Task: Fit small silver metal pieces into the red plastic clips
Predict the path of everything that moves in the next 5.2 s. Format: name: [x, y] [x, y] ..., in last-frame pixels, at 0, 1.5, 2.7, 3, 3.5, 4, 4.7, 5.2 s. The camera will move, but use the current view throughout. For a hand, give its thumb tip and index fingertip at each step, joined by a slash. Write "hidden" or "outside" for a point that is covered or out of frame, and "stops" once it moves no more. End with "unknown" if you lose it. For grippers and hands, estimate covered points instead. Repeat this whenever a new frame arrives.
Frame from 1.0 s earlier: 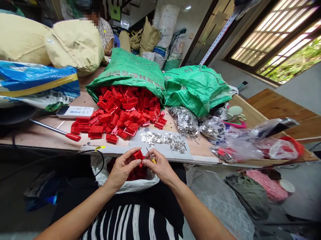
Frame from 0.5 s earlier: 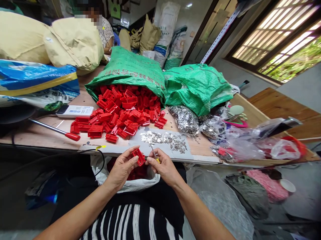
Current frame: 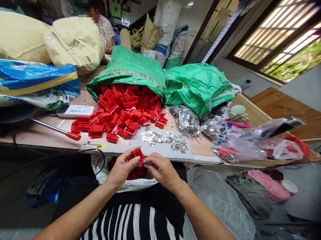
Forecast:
red plastic clip: [139, 157] [140, 158] [138, 148] [138, 148] [138, 153] [139, 159] hidden hidden
small yellow-handled screwdriver: [149, 163] [150, 163] [143, 153] [143, 153] [147, 157] [148, 158] [144, 158] [157, 147]
left hand: [140, 156]/[140, 145] [140, 157]/[141, 147] [140, 152]/[142, 145] [139, 152]/[142, 145] [137, 149]/[136, 150] [135, 154]/[138, 154] [120, 147]/[119, 140] [116, 139]/[111, 133]
right hand: [146, 165]/[142, 164] [147, 165]/[144, 160] [146, 154]/[142, 154] [145, 153]/[142, 152] [148, 161]/[143, 149] [145, 163]/[140, 155] [149, 158]/[143, 158] [157, 149]/[155, 149]

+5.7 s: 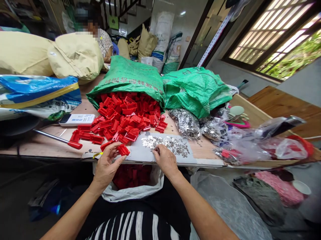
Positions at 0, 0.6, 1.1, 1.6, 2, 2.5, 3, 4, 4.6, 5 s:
red plastic clip: [123, 150] [134, 160] [133, 163] [137, 166] [134, 164] [134, 164] [134, 165] [137, 164] [137, 167] [139, 168]
small yellow-handled screwdriver: [155, 150] [161, 153] [151, 160] [150, 162] [156, 158] [181, 151] [176, 152] [160, 162] [151, 166] [156, 163]
left hand: [125, 156]/[121, 144] [133, 166]/[129, 151] [137, 166]/[137, 156] [140, 171]/[141, 158] [138, 168]/[136, 156] [137, 168]/[135, 157] [137, 168]/[135, 157] [140, 169]/[140, 158] [140, 171]/[140, 160] [141, 173]/[142, 162]
right hand: [155, 151]/[155, 151] [157, 152]/[156, 152] [144, 162]/[143, 162] [143, 164]/[144, 164] [149, 159]/[150, 159] [178, 151]/[177, 151] [174, 153]/[174, 154] [154, 162]/[153, 163] [146, 166]/[143, 167] [147, 165]/[150, 166]

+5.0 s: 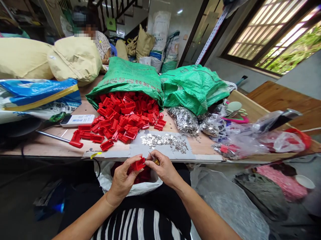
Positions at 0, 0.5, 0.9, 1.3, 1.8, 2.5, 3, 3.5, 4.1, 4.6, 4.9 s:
red plastic clip: [138, 164] [140, 167] [141, 171] [139, 166] [135, 161] [137, 158] [139, 159] [136, 155] [135, 151] stops
small yellow-handled screwdriver: [154, 159] [152, 162] [152, 165] [153, 162] [156, 147] [151, 157] [148, 163] [148, 153] [142, 156] [140, 155] [143, 155]
left hand: [140, 169]/[141, 158] [142, 172]/[144, 161] [143, 175]/[145, 165] [140, 170]/[140, 161] [137, 165]/[136, 157] [137, 160]/[136, 148] [139, 161]/[139, 149] [139, 159]/[138, 150] [136, 155]/[138, 147] [136, 155]/[138, 148] [136, 157]/[136, 150]
right hand: [146, 161]/[149, 162] [143, 166]/[149, 164] [146, 170]/[150, 167] [147, 165]/[148, 162] [154, 149]/[155, 150] [145, 159]/[143, 159] [144, 166]/[142, 166] [148, 157]/[143, 153] [144, 157]/[140, 155] [143, 156]/[140, 156] [146, 158]/[142, 155]

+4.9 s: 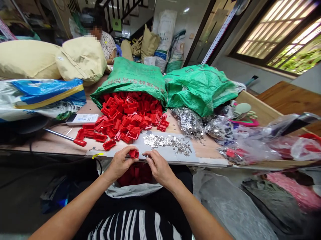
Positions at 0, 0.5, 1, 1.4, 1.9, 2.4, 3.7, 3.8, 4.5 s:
red plastic clip: [134, 153] [135, 162] [135, 164] [136, 170] hidden hidden hidden hidden hidden
red plastic clip: [109, 145] [109, 145] [109, 145] [109, 145] [111, 145] [117, 148] [136, 169] [136, 169] [137, 166]
small yellow-handled screwdriver: [144, 156] [144, 162] [144, 162] [141, 163] [151, 165] [182, 154] hidden hidden [176, 154]
left hand: [137, 158]/[138, 151] [132, 157]/[132, 159] [132, 158]/[137, 159] [135, 164]/[135, 167] [113, 147]/[112, 139] [120, 151]/[118, 142] [140, 166]/[139, 160] [140, 167]/[139, 160] [141, 169]/[140, 157]
right hand: [147, 159]/[143, 156] [142, 167]/[137, 155] [142, 167]/[137, 160] [144, 163]/[140, 167] [150, 168]/[149, 169] [181, 154]/[179, 153] [167, 153]/[166, 151] [167, 153]/[166, 151] [177, 156]/[174, 154]

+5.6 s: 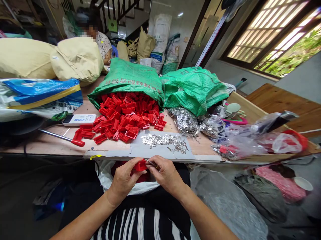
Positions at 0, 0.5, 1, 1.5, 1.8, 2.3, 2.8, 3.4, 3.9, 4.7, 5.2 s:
red plastic clip: [140, 166] [140, 165] [141, 166] [142, 167] [140, 166] [136, 162] [134, 160] [137, 160] stops
small yellow-handled screwdriver: [151, 164] [154, 160] [156, 161] [154, 162] [153, 161] [154, 146] [161, 145] [150, 157] [153, 156] [148, 163] [151, 164]
left hand: [143, 171]/[143, 159] [144, 170]/[142, 158] [144, 170]/[144, 160] [145, 170]/[146, 161] [143, 170]/[143, 162] [140, 166]/[137, 158] [139, 164]/[136, 156] [139, 165]/[137, 153] [141, 165]/[138, 155] [138, 161]/[137, 149] [137, 159]/[138, 149]
right hand: [149, 166]/[147, 167] [151, 161]/[149, 162] [147, 163]/[150, 165] [146, 165]/[151, 165] [146, 163]/[150, 162] [151, 147]/[154, 147] [157, 146]/[158, 148] [142, 162]/[144, 157] [144, 159]/[148, 157] [143, 165]/[140, 166] [144, 165]/[143, 167]

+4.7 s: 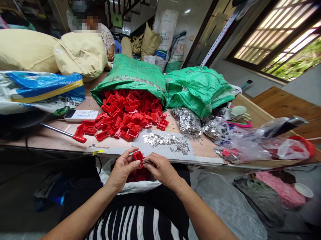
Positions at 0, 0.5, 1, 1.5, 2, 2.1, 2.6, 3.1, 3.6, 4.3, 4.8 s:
red plastic clip: [138, 159] [140, 158] [139, 154] [139, 150] [139, 151] [139, 151] [140, 151] [139, 151] [138, 152] [139, 152] [140, 153]
small yellow-handled screwdriver: [149, 163] [152, 164] [150, 154] [146, 155] [145, 155] [145, 155] [145, 155] [143, 155] [145, 156] [144, 156] [144, 153]
left hand: [140, 160]/[139, 148] [139, 158]/[140, 148] [141, 160]/[140, 148] [140, 154]/[143, 146] stops
right hand: [145, 165]/[141, 165] [145, 165]/[144, 166] [152, 157]/[146, 155] [148, 157]/[145, 155] [148, 157]/[144, 156] [148, 156]/[144, 155] [149, 157]/[144, 156] [147, 157]/[144, 157] [149, 156]/[146, 156] [147, 155]/[145, 157] [146, 155]/[144, 157]

